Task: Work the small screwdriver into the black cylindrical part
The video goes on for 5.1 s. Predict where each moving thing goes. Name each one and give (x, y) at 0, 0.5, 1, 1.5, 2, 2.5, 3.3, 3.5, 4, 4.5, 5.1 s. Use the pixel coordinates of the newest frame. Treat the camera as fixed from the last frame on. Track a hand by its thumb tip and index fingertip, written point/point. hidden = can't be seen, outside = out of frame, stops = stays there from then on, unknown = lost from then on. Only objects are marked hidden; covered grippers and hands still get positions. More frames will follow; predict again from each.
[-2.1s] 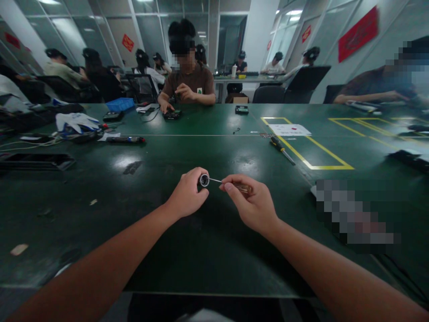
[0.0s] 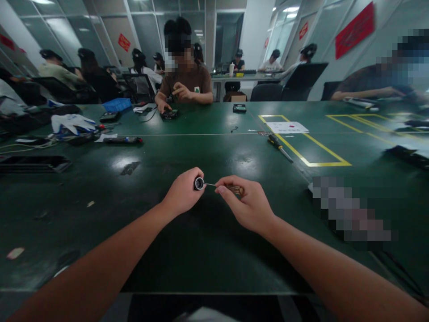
right hand: (221, 187)/(216, 188) (219, 190)/(214, 190) (222, 187)/(218, 189) (221, 187)/(217, 189) (220, 187)/(216, 188) (220, 187)/(216, 188) (221, 185)/(218, 187) (220, 184)/(217, 186) (221, 185)/(218, 186) (223, 178)/(221, 179) (223, 180)/(220, 182)

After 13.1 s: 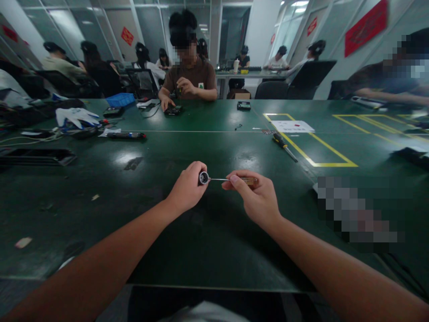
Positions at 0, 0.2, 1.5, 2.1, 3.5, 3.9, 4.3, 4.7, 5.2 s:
right hand: (230, 176)/(226, 178) (230, 176)/(226, 178) (230, 175)/(227, 177) (229, 176)/(225, 176) (229, 177)/(226, 178) (228, 179)/(223, 177) (228, 178)/(223, 179) (225, 182)/(219, 184) (222, 183)/(217, 184)

